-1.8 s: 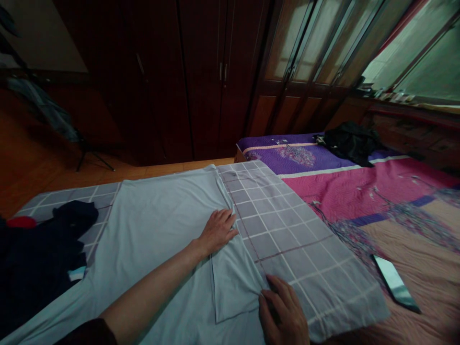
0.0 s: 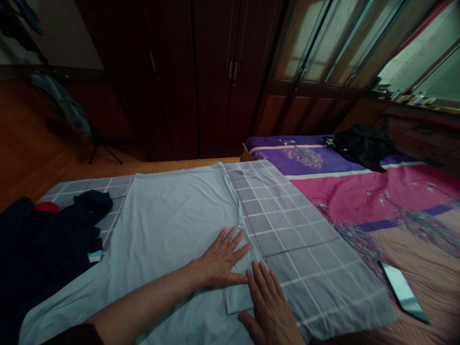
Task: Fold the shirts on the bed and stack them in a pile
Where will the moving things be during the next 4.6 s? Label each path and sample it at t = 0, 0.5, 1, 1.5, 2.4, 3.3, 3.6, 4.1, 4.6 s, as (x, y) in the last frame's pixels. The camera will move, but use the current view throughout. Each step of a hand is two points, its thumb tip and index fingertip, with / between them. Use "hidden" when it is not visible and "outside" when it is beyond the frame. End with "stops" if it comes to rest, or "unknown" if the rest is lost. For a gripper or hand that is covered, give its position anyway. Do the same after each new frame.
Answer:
light gray T-shirt: (176, 257) (185, 258) (185, 258) (181, 260) (185, 257) (190, 249) (189, 246) (187, 257) (189, 267)
left hand: (250, 282)/(252, 245) (175, 261)/(182, 234) (33, 342)/(27, 339) (54, 333)/outside outside/(113, 308) outside outside (141, 305)/(147, 270) outside/(140, 303)
right hand: (245, 306)/(246, 271) (236, 285)/(237, 249) (215, 275)/(213, 243) (196, 260)/(196, 238) (191, 252)/(189, 243) (154, 242)/(154, 240) (152, 247)/(152, 246) (159, 279)/(154, 249) (242, 291)/(234, 261)

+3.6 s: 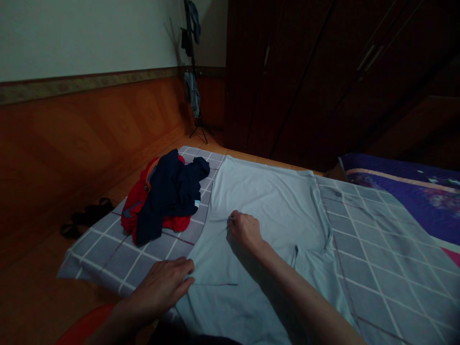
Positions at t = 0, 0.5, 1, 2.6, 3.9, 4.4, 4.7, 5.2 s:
light gray T-shirt: (264, 241) (259, 249) (260, 260) (259, 293) (262, 221) stops
left hand: (190, 278)/(194, 279) (216, 260)/(227, 237) (202, 278)/(221, 259) (180, 301)/(179, 310) (235, 177)/(230, 177) (239, 206)/(243, 194) (232, 204)/(232, 190) (262, 207)/(265, 195)
right hand: (233, 221)/(232, 221) (234, 251)/(235, 224) (317, 332)/(318, 292) outside (316, 198)/(313, 200) (285, 222)/(289, 206) (301, 228)/(309, 215) (296, 237)/(302, 222)

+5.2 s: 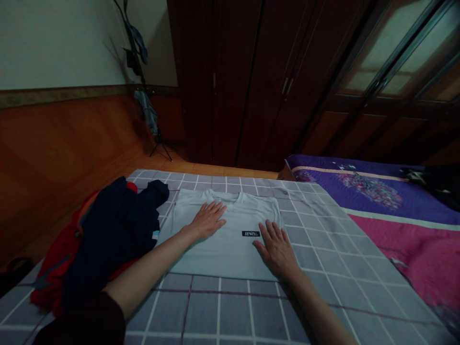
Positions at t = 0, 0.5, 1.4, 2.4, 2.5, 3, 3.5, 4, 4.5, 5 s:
light gray T-shirt: (224, 240) (224, 240) (224, 240) (225, 233) (229, 235) (238, 257) (234, 254) (209, 247) (204, 257) (205, 260)
left hand: (224, 221)/(226, 208) (238, 215)/(234, 199) (169, 279)/(174, 272) (160, 265)/(171, 270) (159, 274)/(173, 278) (235, 323)/(242, 304) (240, 304)/(250, 271) (179, 212)/(187, 218) (183, 232)/(185, 213) (175, 262)/(172, 232)
right hand: (257, 243)/(260, 226) (257, 243)/(261, 226) (284, 251)/(293, 255) (290, 255)/(294, 257) (302, 255)/(306, 255) (312, 273)/(310, 272) (307, 259)/(307, 258) (176, 273)/(170, 267) (195, 311)/(179, 293) (243, 310)/(227, 291)

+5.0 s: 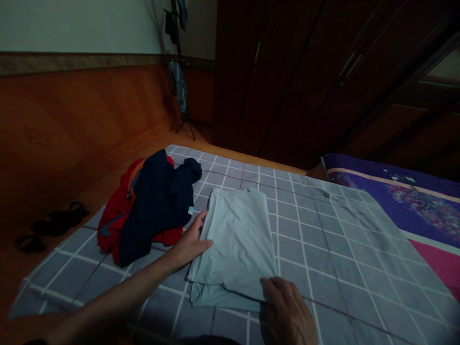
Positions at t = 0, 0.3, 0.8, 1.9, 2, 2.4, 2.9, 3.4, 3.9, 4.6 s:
light gray T-shirt: (236, 244) (237, 246) (236, 250) (229, 247) (229, 247) (229, 247) (229, 247) (229, 252) (228, 239) (322, 259)
left hand: (213, 242)/(208, 212) (205, 279)/(208, 243) (197, 294)/(209, 268) (260, 312)/(280, 311) (262, 314)/(280, 311) (265, 313)/(281, 309) (242, 235)/(249, 224) (256, 200)/(259, 191) (263, 204)/(258, 201) (352, 205)/(344, 203)
right hand: (277, 303)/(262, 282) (282, 302)/(275, 287) (288, 312)/(279, 298) (234, 221)/(238, 204) (227, 218)/(233, 200) (215, 221)/(220, 201) (287, 287)/(286, 292) (283, 312)/(282, 314) unknown

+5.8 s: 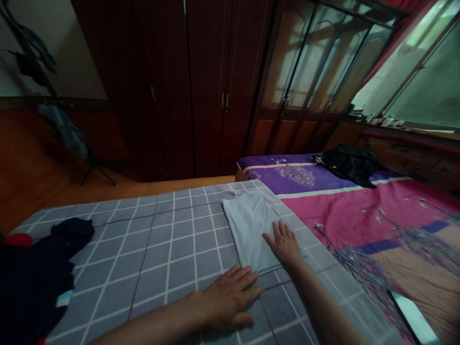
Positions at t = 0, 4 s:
navy polo shirt: (36, 273) (175, 270)
left hand: (253, 330)/(264, 292) outside
right hand: (268, 235)/(276, 222) (211, 199)/(213, 187)

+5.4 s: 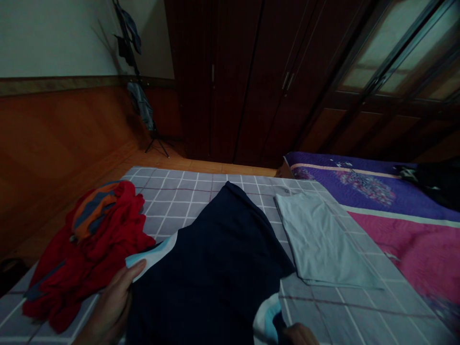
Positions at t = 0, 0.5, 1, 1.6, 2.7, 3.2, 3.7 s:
navy polo shirt: hidden (240, 198) (216, 202) (217, 230) (217, 228) (221, 238) (226, 253)

